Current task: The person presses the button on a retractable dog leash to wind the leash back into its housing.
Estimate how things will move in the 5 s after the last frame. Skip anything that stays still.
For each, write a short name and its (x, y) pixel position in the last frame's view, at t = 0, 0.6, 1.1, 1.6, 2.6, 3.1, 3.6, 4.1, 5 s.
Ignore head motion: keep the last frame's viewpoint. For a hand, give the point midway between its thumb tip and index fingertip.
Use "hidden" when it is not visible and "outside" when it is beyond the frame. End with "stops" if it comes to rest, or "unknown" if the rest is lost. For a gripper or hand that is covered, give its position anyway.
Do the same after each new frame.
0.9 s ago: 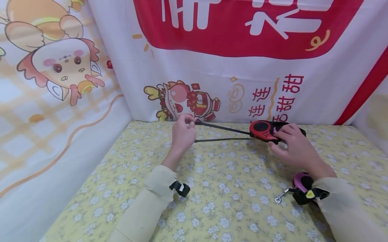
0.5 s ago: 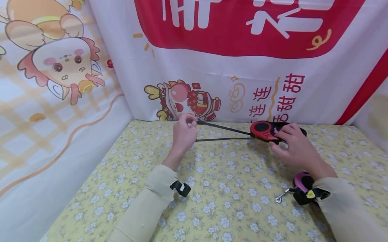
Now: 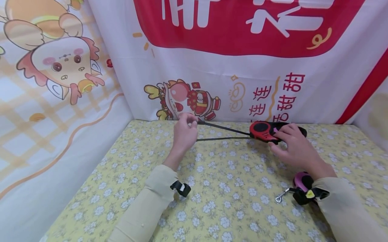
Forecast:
red retractable dog leash: (267, 132) (266, 132) (266, 133) (265, 134) (262, 136) (262, 136) (260, 139) (259, 140) (256, 142)
left hand: (193, 120) (194, 120) (196, 122) (196, 122) (202, 127) (203, 128) (205, 130) (207, 132) (209, 133)
right hand: (268, 141) (268, 141) (267, 142) (266, 143) (263, 145) (263, 145) (260, 147) (259, 148) (257, 149)

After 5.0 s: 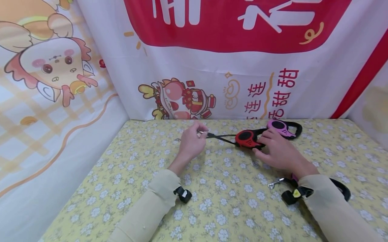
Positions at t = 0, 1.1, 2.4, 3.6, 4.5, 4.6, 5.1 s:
red retractable dog leash: (251, 139) (249, 141) (244, 143) (243, 141) (241, 137) stops
left hand: (204, 131) (208, 134) (212, 138) (213, 137) (215, 139) stops
right hand: (252, 146) (250, 148) (245, 151) (244, 149) stops

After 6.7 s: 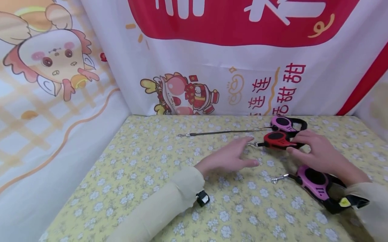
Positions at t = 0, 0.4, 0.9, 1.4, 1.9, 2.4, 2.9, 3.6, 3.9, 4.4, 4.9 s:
red retractable dog leash: (281, 141) (286, 145) (289, 146) (291, 149) stops
pink retractable dog leash: (287, 124) (287, 124) (287, 124) (287, 124) (287, 124) (288, 126) (287, 126) (290, 119) (300, 112) (297, 110) (299, 104)
left hand: (253, 148) (263, 151) (265, 152) (235, 143) (198, 130) (191, 137) (189, 137) (180, 115) (173, 108) (168, 103) (171, 105)
right hand: (284, 147) (290, 155) (294, 159) (296, 150) (287, 126) (289, 130) (287, 134) (289, 121) (301, 115) (299, 122) (300, 118)

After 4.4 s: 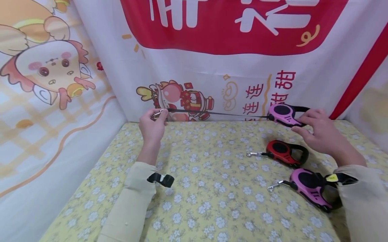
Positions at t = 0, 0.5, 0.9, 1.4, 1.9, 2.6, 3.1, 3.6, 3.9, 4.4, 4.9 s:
pink retractable dog leash: (287, 115) (289, 110) (286, 110) (284, 109) (282, 109) (280, 111) (279, 112) (276, 115) (274, 115) (271, 119) (267, 122)
left hand: (163, 110) (167, 111) (169, 112) (171, 111) (174, 111) (177, 113) (179, 115) (180, 115) (181, 116) (184, 117) (188, 119)
right hand: (290, 126) (292, 123) (289, 124) (285, 125) (284, 125) (282, 125) (282, 126) (279, 128) (278, 128) (274, 130) (270, 133)

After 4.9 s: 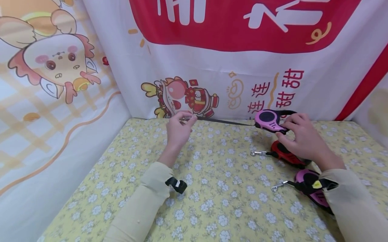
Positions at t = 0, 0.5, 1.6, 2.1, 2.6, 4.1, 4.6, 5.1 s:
pink retractable dog leash: (273, 121) (270, 124) (267, 128) (264, 131) (263, 135) stops
left hand: (192, 116) (195, 118) (197, 121) (200, 123) (204, 126) (207, 130) (208, 131) (209, 133)
right hand: (276, 133) (273, 135) (269, 138) (267, 140) (264, 142) stops

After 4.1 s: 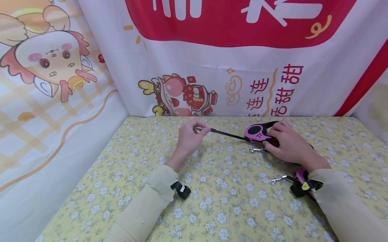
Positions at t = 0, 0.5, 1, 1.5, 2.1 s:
pink retractable dog leash: (261, 133) (260, 133) (260, 133) (262, 129) (268, 125)
right hand: (262, 140) (261, 141) (262, 140) (264, 138) (271, 133)

